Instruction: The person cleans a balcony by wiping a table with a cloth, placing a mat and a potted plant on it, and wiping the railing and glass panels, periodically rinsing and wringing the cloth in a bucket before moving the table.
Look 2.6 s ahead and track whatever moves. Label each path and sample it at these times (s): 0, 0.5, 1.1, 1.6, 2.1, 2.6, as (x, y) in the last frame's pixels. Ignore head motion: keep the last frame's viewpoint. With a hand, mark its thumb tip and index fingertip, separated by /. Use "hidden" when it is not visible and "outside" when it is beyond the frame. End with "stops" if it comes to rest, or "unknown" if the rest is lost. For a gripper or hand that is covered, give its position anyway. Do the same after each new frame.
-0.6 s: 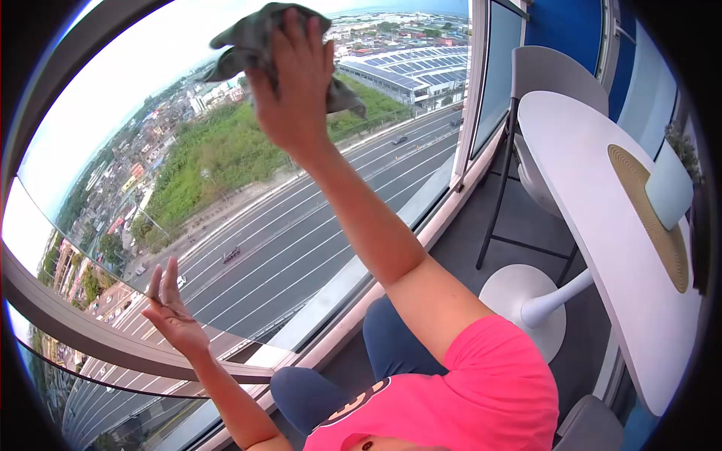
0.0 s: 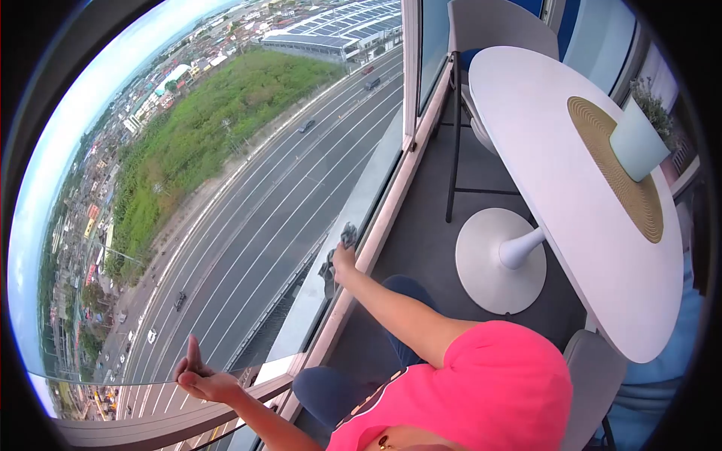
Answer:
gray cleaning cloth: (340, 257) (432, 327) (604, 382) (582, 394) outside outside
round white table: (587, 186) (587, 186) (597, 193) (593, 203) (562, 223) (536, 216)
round woven mat: (615, 169) (615, 169) (618, 170) (615, 176) (589, 196) (556, 189)
plant in pale blue pot: (641, 135) (641, 135) (639, 134) (636, 158) (623, 151) (581, 143)
left hand: (177, 379)/(187, 361) (278, 380)/(270, 381) (557, 232)/(547, 240) (538, 237)/(527, 244) (399, 263)/(402, 264) (360, 209)/(358, 221)
right hand: (339, 238)/(344, 239) (441, 288)/(423, 298) (646, 336)/(624, 334) (631, 352)/(611, 349) (567, 431)/(543, 420) outside

